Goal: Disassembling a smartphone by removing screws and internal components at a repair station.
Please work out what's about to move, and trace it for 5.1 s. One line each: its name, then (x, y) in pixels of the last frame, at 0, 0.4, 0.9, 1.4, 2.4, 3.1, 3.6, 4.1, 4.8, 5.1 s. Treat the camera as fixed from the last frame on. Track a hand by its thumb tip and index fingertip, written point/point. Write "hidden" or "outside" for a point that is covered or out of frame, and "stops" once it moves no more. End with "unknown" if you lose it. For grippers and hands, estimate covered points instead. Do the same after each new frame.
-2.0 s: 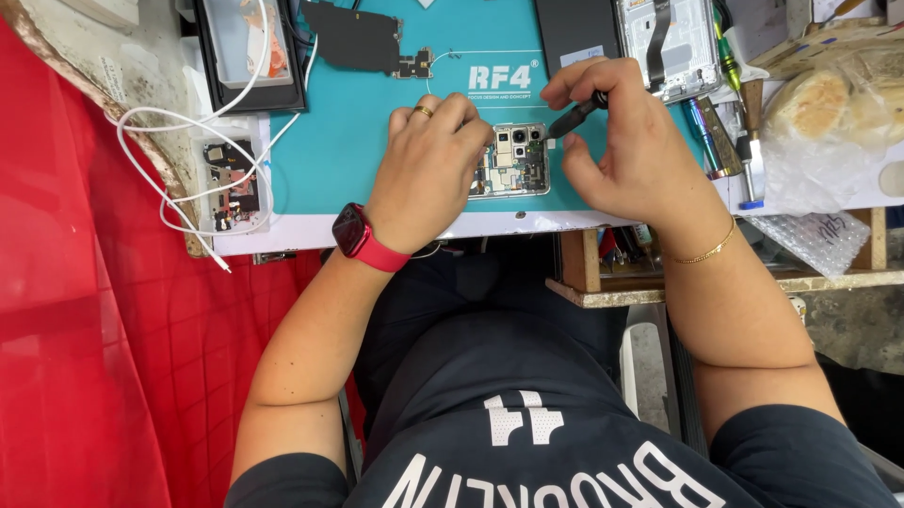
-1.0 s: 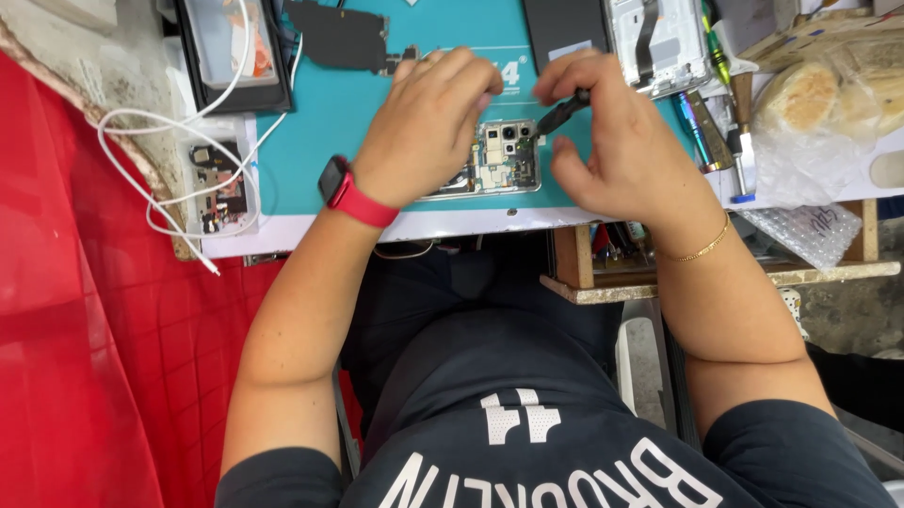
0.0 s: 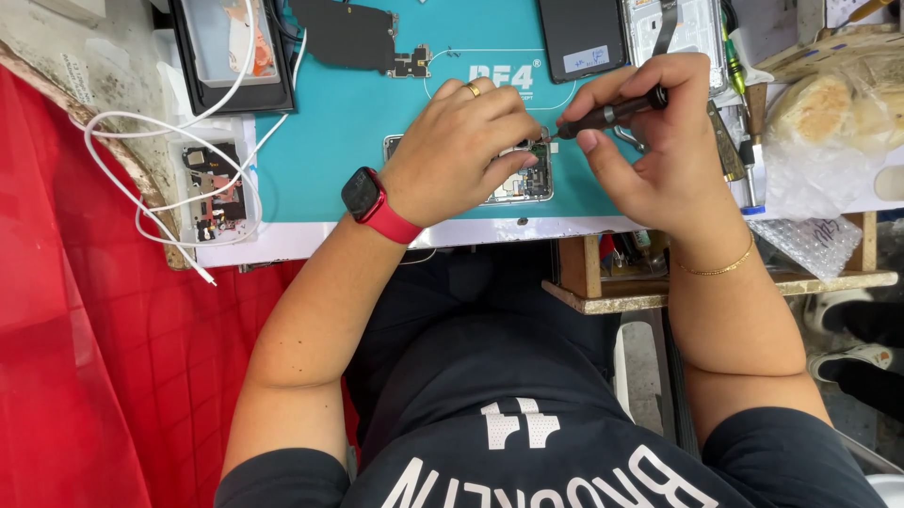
black precision screwdriver: (609, 116) (594, 137) (574, 155) (575, 156) (604, 134) (604, 133) (593, 156) (581, 183) stops
left hand: (536, 159)/(533, 141) (520, 112)/(501, 129) (529, 124)/(508, 132) (506, 132)/(515, 145) (533, 166)/(528, 165) (534, 158)/(527, 163) (510, 111)/(506, 124) (512, 108)/(501, 124) (521, 134)/(508, 144) (518, 116)/(504, 130)
right hand: (586, 130)/(635, 102) (571, 153)/(601, 123) (560, 167)/(575, 145) (592, 166)/(590, 147) (586, 149)/(629, 121) (585, 144)/(632, 118) (576, 171)/(597, 141) (583, 192)/(591, 177) (598, 190)/(599, 171) (585, 191)/(601, 169)

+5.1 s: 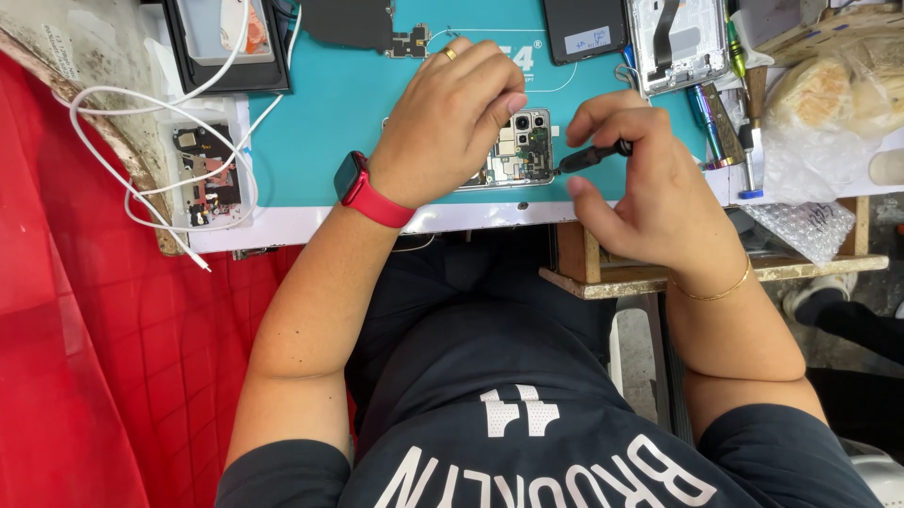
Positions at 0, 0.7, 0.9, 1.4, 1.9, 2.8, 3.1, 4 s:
black precision screwdriver: (589, 157) (604, 149) (614, 139) (735, 51) (739, 74) (599, 94) stops
left hand: (521, 94)/(506, 109) (534, 150)/(530, 156) (537, 155)/(534, 158) (510, 140)/(527, 170) (530, 134)/(548, 157) (461, 32)/(482, 35) (469, 73)/(464, 89) (478, 195)/(482, 99)
right hand: (588, 172)/(606, 147) (592, 164)/(627, 141) (599, 153)/(641, 128) (711, 48)/(783, 3) (728, 56)/(780, 2) (604, 114)/(595, 99) (595, 121)/(587, 118) (533, 158)/(521, 155)

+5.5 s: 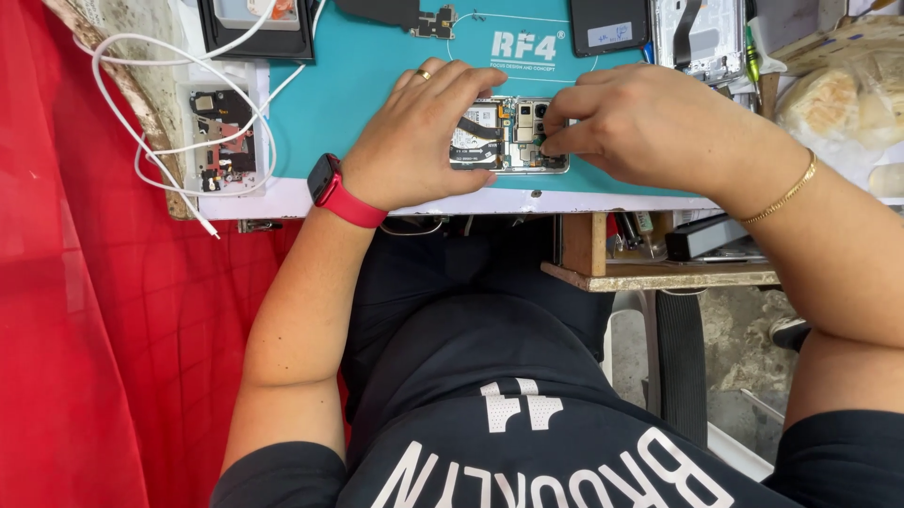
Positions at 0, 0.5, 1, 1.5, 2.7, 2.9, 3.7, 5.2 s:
opened smartphone: (489, 134) (488, 134) (488, 134) (488, 135) (491, 134) (491, 134) (491, 134) (572, 236)
small black speaker module: (551, 150) (552, 147) (551, 162) hidden (617, 119) (625, 121) stops
left hand: (493, 178)/(504, 84) (493, 176)/(502, 84) (491, 177)/(499, 82) (491, 177)/(498, 79) (514, 188)/(531, 117) (534, 189)/(566, 130) (530, 178)/(563, 133) (509, 195)/(616, 134)
right hand: (581, 139)/(552, 150) (575, 143)/(554, 153) (571, 138)/(560, 160) (574, 145)/(562, 164) (642, 105)/(619, 84) (636, 145)/(616, 133) (669, 139)/(654, 131) (656, 163)/(682, 127)

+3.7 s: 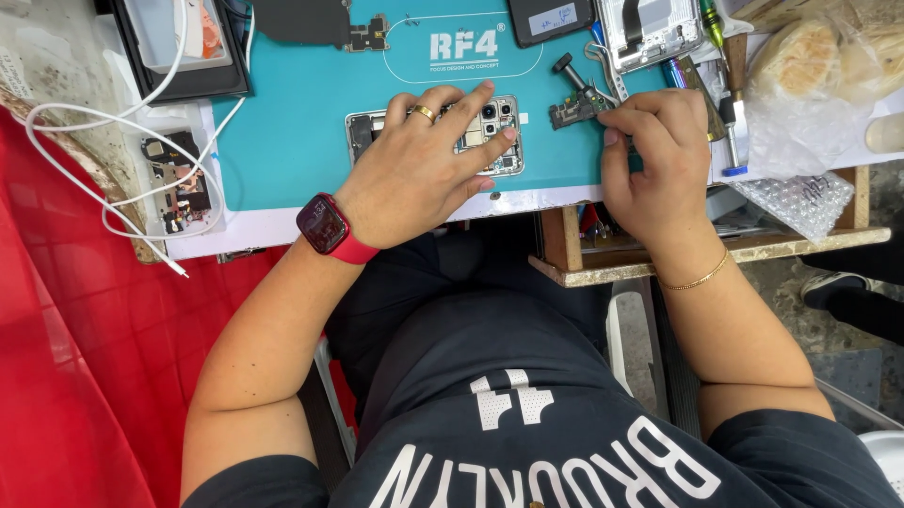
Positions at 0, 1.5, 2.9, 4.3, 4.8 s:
opened smartphone: (436, 143) (495, 255) (497, 268) (517, 288) (519, 286)
left hand: (487, 181)/(509, 133) (416, 225)/(538, 140) (419, 242)/(555, 193) (453, 263)/(539, 203) (454, 257)/(546, 200)
right hand: (622, 126)/(604, 120) (606, 155)/(628, 115) (598, 154)/(619, 117) (590, 264)/(582, 248) (593, 274)/(584, 249)

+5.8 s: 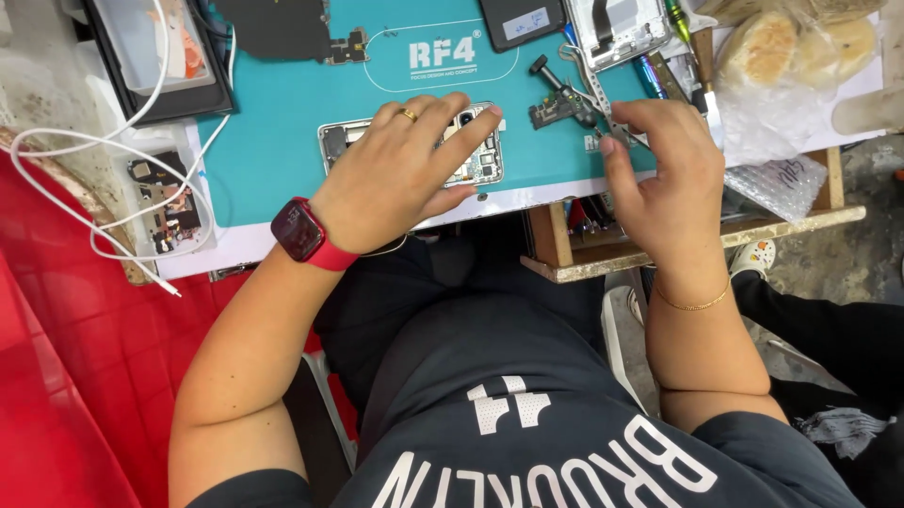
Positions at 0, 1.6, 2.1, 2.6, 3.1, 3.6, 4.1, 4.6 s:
flat black charging coil cover: (287, 30) (300, 40) (392, 154) (401, 155) (404, 156) (394, 156) stops
left hand: (469, 184)/(491, 116) (284, 47)/(281, 24) (382, 132)/(406, 118) (379, 136)/(405, 124) (382, 137)/(398, 129) (405, 172)/(413, 139) (416, 180)/(412, 147) (423, 187)/(442, 163)
right hand: (614, 134)/(614, 115) (557, 44)/(548, 28) (562, 43)/(552, 32) (555, 51)/(544, 41) (470, 190)/(463, 182) (473, 193)/(464, 185) (473, 187)/(464, 184) (514, 138)/(512, 146)

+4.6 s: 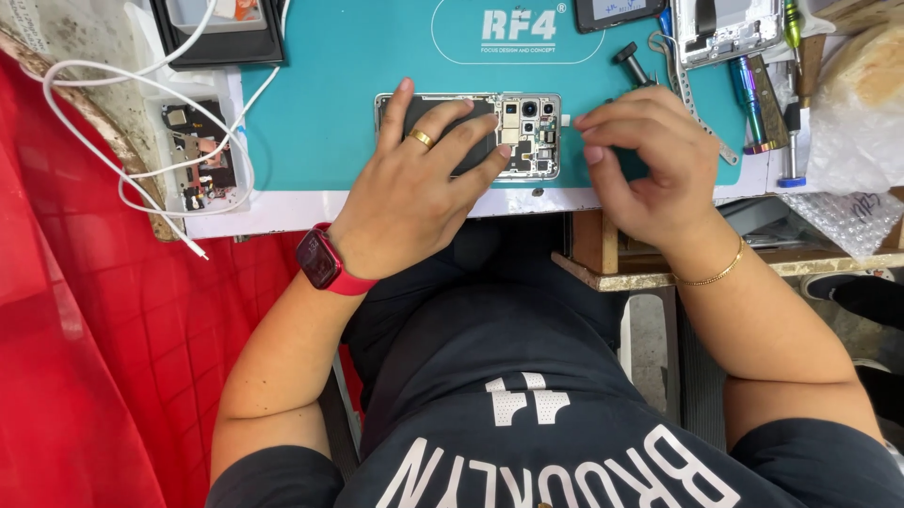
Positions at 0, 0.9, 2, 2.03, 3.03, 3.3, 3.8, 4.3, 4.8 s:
flat black charging coil cover: (462, 137) (465, 135) (462, 144) (459, 144) (378, 94) stops
small black speaker module: (631, 108) (631, 108) (642, 100) (643, 98) (605, 115) (605, 113) (609, 112) (603, 132) (602, 117)
left hand: (478, 175)/(506, 153) (481, 175)/(505, 154) (431, 139)/(464, 90) (423, 130)/(459, 86) (521, 165)/(563, 139) (516, 161)/(560, 128) (523, 178)/(561, 134) (521, 190)/(542, 102) (519, 191)/(525, 133)
right hand: (593, 137)/(588, 145) (569, 176)/(554, 175) (670, 111)/(672, 106) (667, 110)/(672, 104) (633, 93)/(630, 83) (633, 93)/(629, 85) (639, 92)/(636, 83) (636, 107)/(625, 105) (589, 177)/(569, 170)

